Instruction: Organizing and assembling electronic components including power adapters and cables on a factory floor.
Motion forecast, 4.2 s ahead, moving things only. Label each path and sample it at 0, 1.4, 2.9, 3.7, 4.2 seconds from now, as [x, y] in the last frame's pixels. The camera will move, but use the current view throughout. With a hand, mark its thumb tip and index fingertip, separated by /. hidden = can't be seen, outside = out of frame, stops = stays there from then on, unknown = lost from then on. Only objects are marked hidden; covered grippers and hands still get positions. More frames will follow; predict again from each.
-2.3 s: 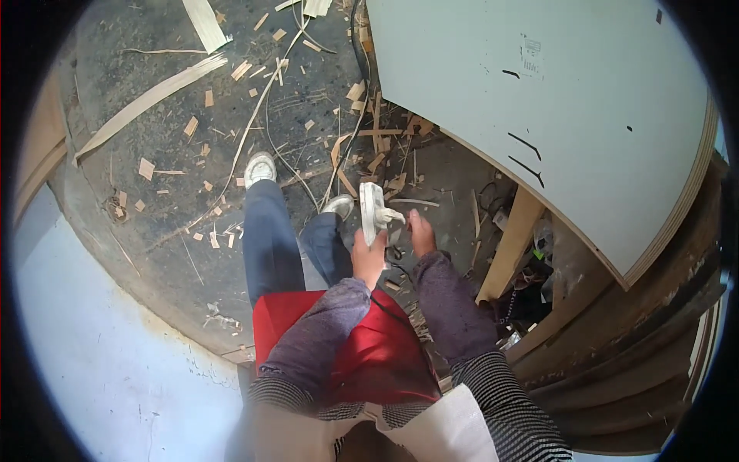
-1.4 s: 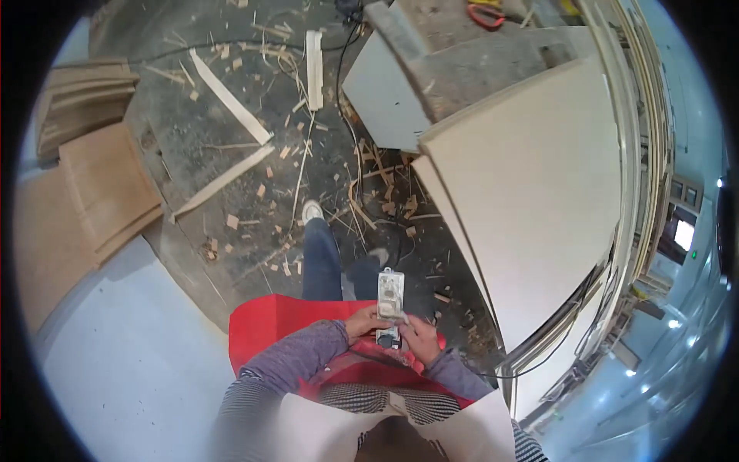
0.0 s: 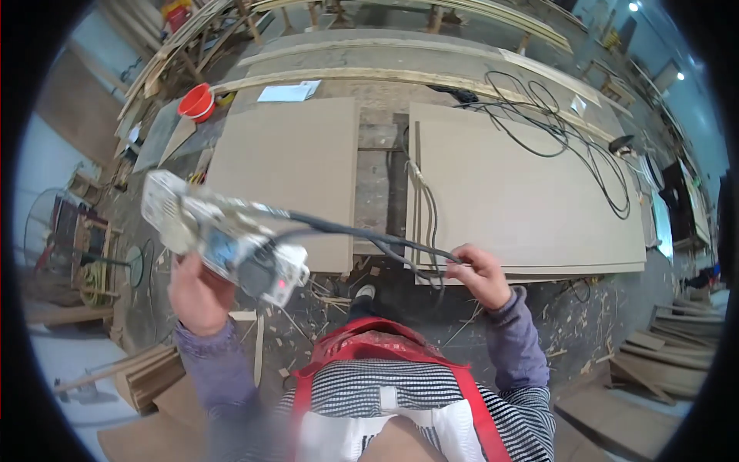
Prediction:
white power strip: [225, 238] [314, 102] [316, 89] stops
black power cable with plug: [398, 241] [403, 160] [366, 212] [394, 142] [354, 174]
left hand: [191, 255]/[194, 212] [307, 95]/[312, 96] [366, 185]/[367, 193] [402, 111]/[406, 114] [352, 148]/[361, 140]
right hand: [451, 275]/[451, 268] [426, 196]/[438, 210] [399, 263]/[401, 257] [410, 249]/[421, 238] [371, 276]/[376, 281]

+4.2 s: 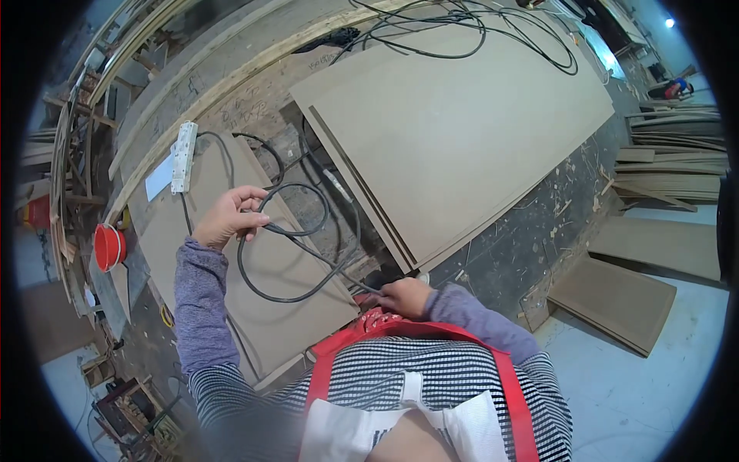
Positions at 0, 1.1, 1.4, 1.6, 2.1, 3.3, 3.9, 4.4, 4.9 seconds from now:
black power cable with plug: [289, 234] [240, 216] [255, 221] [297, 230] [305, 234] [364, 208] [350, 228] [321, 241] [328, 255]
left hand: [266, 225]/[267, 199] [133, 194]/[133, 187] [172, 188]/[169, 179] [276, 229]/[276, 213] [408, 305]/[408, 295] [340, 237]/[340, 231] [353, 243]/[352, 235] [369, 269]/[372, 251] [217, 224]/[207, 218]
right hand: [379, 306]/[385, 303] [417, 304]/[418, 301] [399, 303]/[405, 303] [421, 297]/[422, 305] [457, 294]/[450, 300] [526, 228]/[525, 224] [489, 251]/[489, 255] [492, 268]/[491, 269] [470, 263]/[466, 267]

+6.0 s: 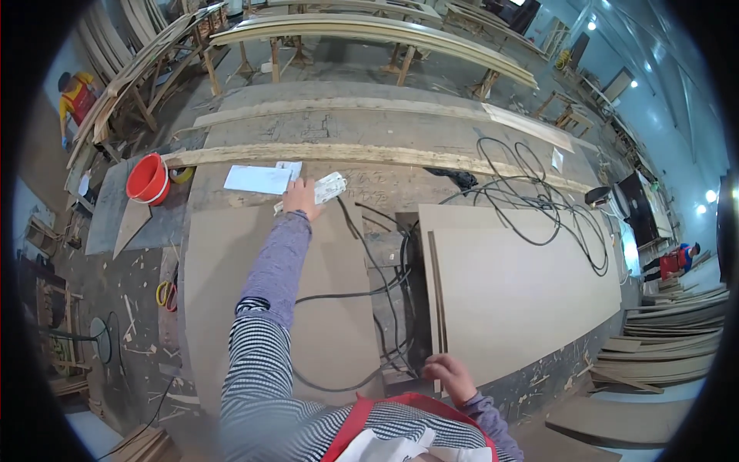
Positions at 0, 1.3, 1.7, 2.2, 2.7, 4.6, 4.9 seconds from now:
black power cable with plug: [369, 375] [363, 371] [316, 313] [316, 313] hidden hidden hidden
left hand: [315, 204]/[307, 184] [349, 286]/[341, 268] [370, 367]/[366, 356] [491, 328]/[485, 318] [581, 363]/[582, 357] [578, 406]/[571, 410] [577, 406]/[573, 408]
right hand: [432, 368]/[428, 364] [453, 416]/[450, 412] [502, 443]/[498, 440] [540, 424]/[536, 421] [542, 442]/[547, 439] [594, 362]/[593, 364] [590, 340]/[590, 340]

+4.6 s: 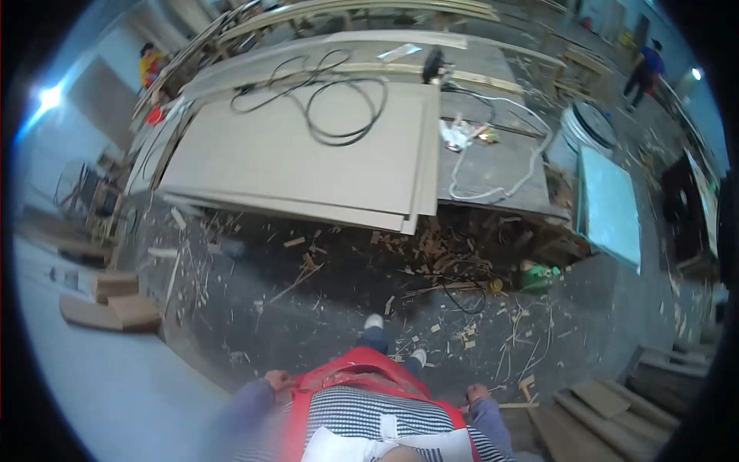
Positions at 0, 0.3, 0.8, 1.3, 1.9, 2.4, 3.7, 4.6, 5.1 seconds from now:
black electric iron: hidden hidden [388, 173] [388, 173] [381, 177] [355, 188] [302, 205] hidden hidden
left hand: [295, 382]/[289, 378] [310, 390]/[311, 390] [331, 308]/[332, 309] [342, 286]/[343, 287] [339, 284]/[340, 284] [344, 279]/[345, 280] [341, 284]/[343, 284] [260, 367]/[263, 368] [210, 308]/[211, 310]
right hand: [465, 388]/[465, 393] [458, 337]/[463, 338] [370, 263]/[373, 265] [401, 225]/[404, 220] [385, 165]/[387, 169] [365, 173]/[364, 177] [354, 283]/[357, 280] [237, 267]/[243, 267] [177, 220]/[180, 223]

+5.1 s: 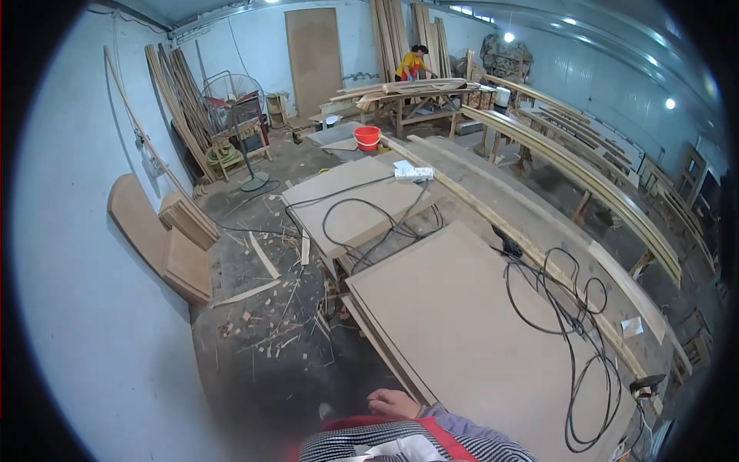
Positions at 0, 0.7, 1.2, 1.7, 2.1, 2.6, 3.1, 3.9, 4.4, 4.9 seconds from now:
white power strip: [415, 173] [415, 173] [414, 178] [407, 175] [403, 178] stops
black power cable with plug: [341, 225] [341, 225] [341, 225] [341, 225] [341, 225] [341, 225] [380, 235] [390, 212] [358, 247] [327, 244]
left hand: [305, 445]/[303, 443] [284, 311]/[283, 308] [259, 290]/[263, 297] [318, 208]/[321, 205] [401, 184]/[402, 176] [404, 190]/[398, 178] [402, 189]/[398, 177] [403, 189]/[399, 177] [402, 183]/[401, 177] [330, 261]/[340, 258]
right hand: [372, 403]/[371, 401] [386, 241]/[385, 245] [433, 172]/[446, 177] [424, 185]/[425, 183] [413, 198]/[411, 196] [425, 184]/[427, 183] [406, 196]/[412, 191] [417, 167]/[424, 168] [441, 206]/[424, 206] [384, 203]/[374, 208]

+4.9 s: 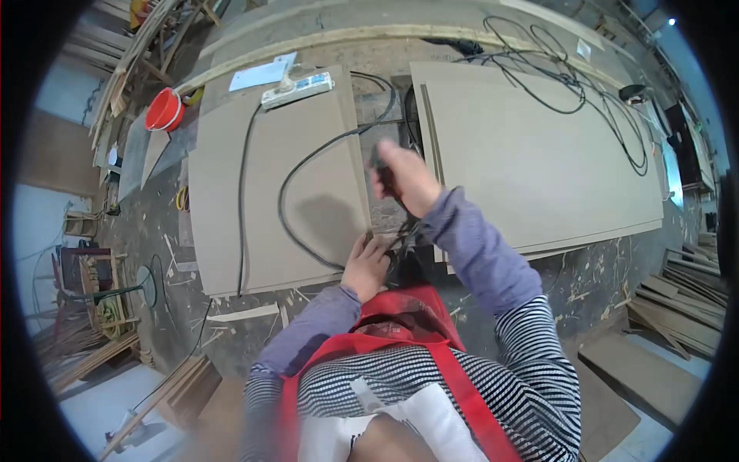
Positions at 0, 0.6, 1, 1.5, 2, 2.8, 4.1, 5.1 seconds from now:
black power cable with plug: [335, 263] [336, 252] [323, 256] [350, 263] [434, 301] [460, 311] hidden hidden
left hand: [387, 275]/[388, 257] [339, 271]/[305, 259] [368, 295]/[381, 285] [381, 336]/[382, 334] [477, 371]/[473, 369] [422, 338]/[414, 331] [481, 250]/[475, 248] [625, 294]/[621, 290]
right hand: [385, 143]/[372, 166] [364, 286]/[385, 290] [382, 326]/[372, 290] [427, 348]/[427, 338] [467, 341]/[453, 342] [493, 388]/[491, 386] [510, 352]/[510, 354] unknown

